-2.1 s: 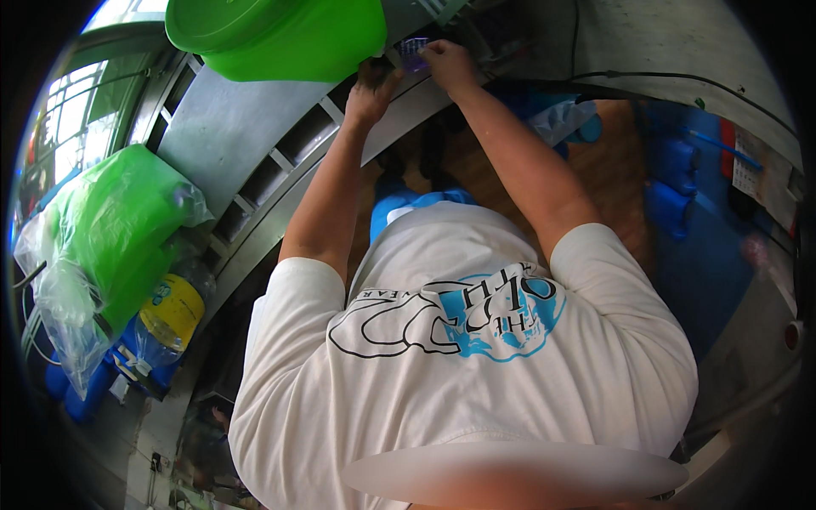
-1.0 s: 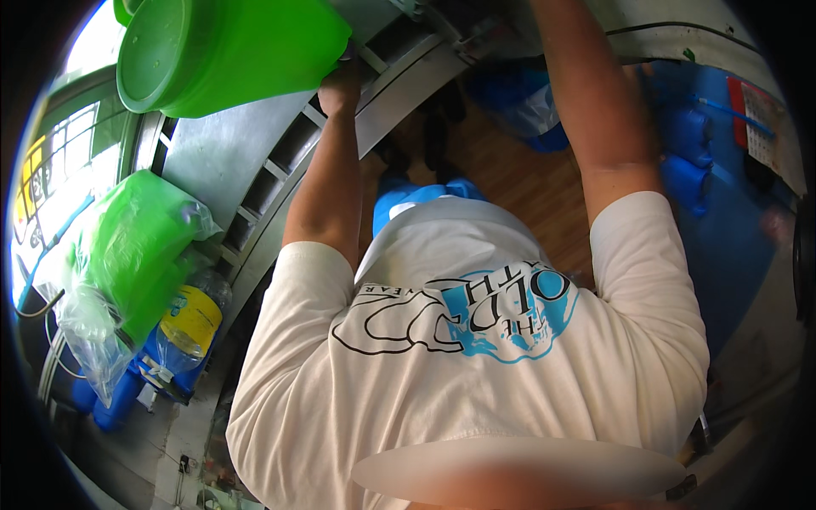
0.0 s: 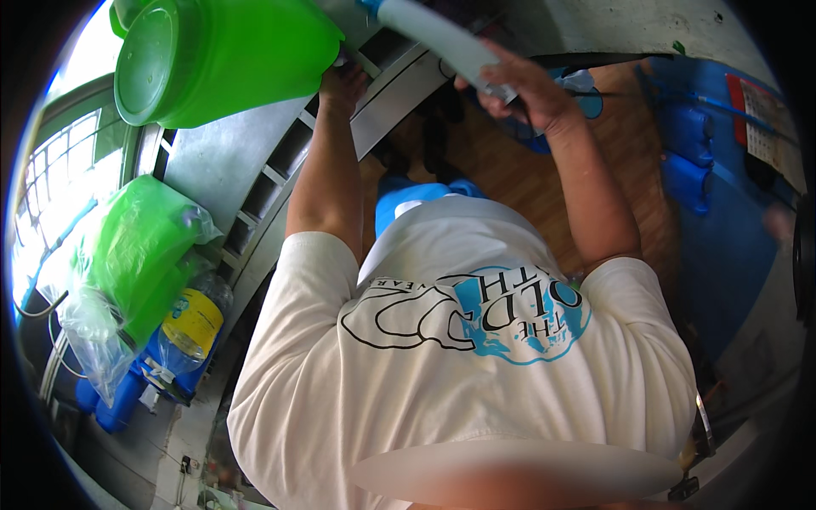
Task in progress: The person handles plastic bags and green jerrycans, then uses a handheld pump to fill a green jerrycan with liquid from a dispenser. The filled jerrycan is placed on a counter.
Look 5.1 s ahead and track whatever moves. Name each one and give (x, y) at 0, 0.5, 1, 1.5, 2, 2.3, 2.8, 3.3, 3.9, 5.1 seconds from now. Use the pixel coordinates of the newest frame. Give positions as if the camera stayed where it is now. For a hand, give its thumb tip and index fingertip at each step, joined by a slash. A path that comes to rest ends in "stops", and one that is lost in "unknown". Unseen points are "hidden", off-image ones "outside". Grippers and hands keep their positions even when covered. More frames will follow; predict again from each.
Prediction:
white heat gun with blue nozzle: (440, 41) (407, 75) (407, 72) (411, 75) (400, 54) (403, 65) (399, 59) (405, 86) (402, 61) (376, 96)
left hand: (326, 58)/(347, 61) (332, 56)/(348, 56) (331, 56)/(351, 57) (333, 56)/(350, 56) (332, 55)/(350, 54) (336, 54)/(356, 53) (335, 54)/(355, 53) (327, 58)/(350, 51) (328, 59)/(350, 59) (293, 208)/(296, 195)
right hand: (490, 68)/(462, 51) (434, 79)/(418, 73) (427, 84)/(418, 71) (435, 86)/(421, 78) (429, 60)/(411, 56) (434, 73)/(418, 57) (432, 70)/(413, 53) (435, 98)/(419, 84) (430, 68)/(415, 60) (370, 127)/(394, 102)

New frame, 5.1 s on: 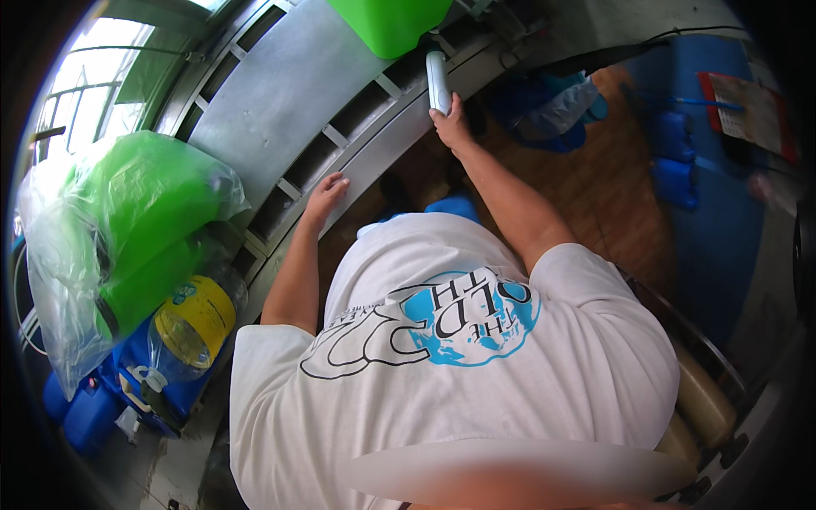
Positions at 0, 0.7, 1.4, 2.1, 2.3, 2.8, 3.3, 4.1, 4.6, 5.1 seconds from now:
white heat gun with blue nozzle: (437, 82) (499, 53) outside hidden hidden hidden hidden hidden hidden outside
large purple plastic seal band: hidden hidden hidden hidden hidden hidden (532, 20) (531, 29) outside outside
left hand: (346, 180)/(343, 174) (384, 146)/(375, 138) outside outside outside outside (401, 15)/outside (524, 8)/(525, 10) outside outside
right hand: (429, 109)/(452, 90) (529, 68)/(516, 53) outside (513, 90)/(508, 78) (534, 76)/(533, 74) (524, 31)/(523, 30) (538, 21)/(535, 18) (541, 29)/(532, 19) outside outside

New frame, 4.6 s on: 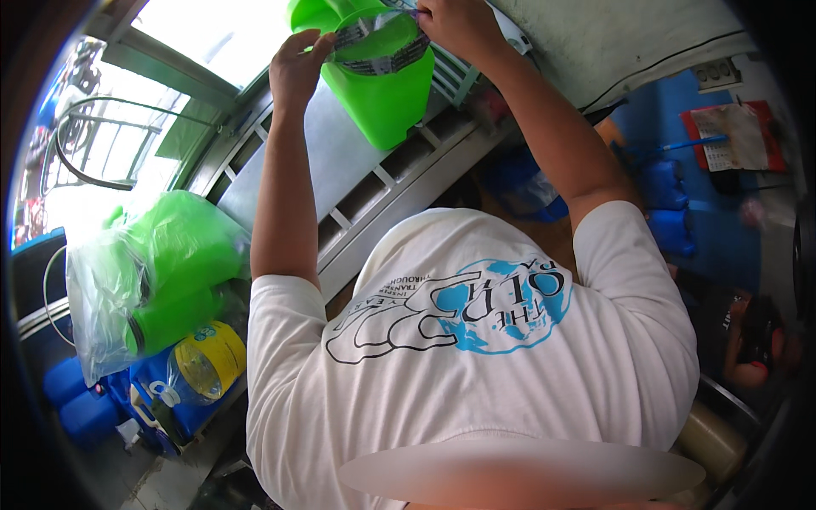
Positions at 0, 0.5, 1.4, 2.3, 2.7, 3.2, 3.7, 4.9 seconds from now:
white heat gun with blue nozzle: hidden (499, 16) (487, 19) (514, 34) (517, 43) (515, 47) stops
left hand: (337, 38)/(320, 33) (346, 26)/(330, 28) (417, 29)/outside (394, 61)/outside (388, 71)/(388, 3) (387, 68)/(385, 5) (388, 67)/(385, 5) (395, 63)/(388, 8)
right hand: (428, 11)/(435, 11) (400, 9)/(407, 6) (495, 44)/(505, 32) (550, 56)/(517, 45) (555, 58)/(518, 46) (551, 71)/(518, 51) stops

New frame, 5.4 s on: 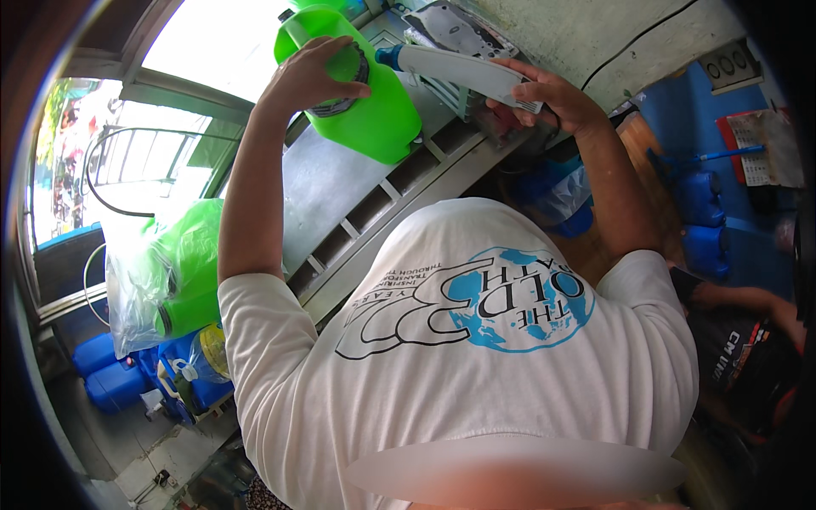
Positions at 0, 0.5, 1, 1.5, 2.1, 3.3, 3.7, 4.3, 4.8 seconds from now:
white heat gun with blue nozzle: (462, 71) (457, 71) (462, 74) (439, 29) (422, 12) (456, 22) (463, 35) (467, 44) (442, 54)
left hand: (364, 93)/(346, 38) (364, 91)/(344, 39) (367, 86)/(345, 37) (367, 86)/(346, 26) (357, 86)/(316, 20) (362, 110)/(294, 60) (363, 113)/(292, 62) (361, 103)/(287, 62) (363, 110)/(289, 62)
right hand: (517, 93)/(486, 68) (517, 96)/(487, 65) (522, 100)/(490, 67) (487, 39)/(463, 21) (466, 14)/(445, 1) (521, 31)/(492, 1) (533, 50)/(499, 18) (535, 63)/(503, 29) (513, 68)/(471, 30)

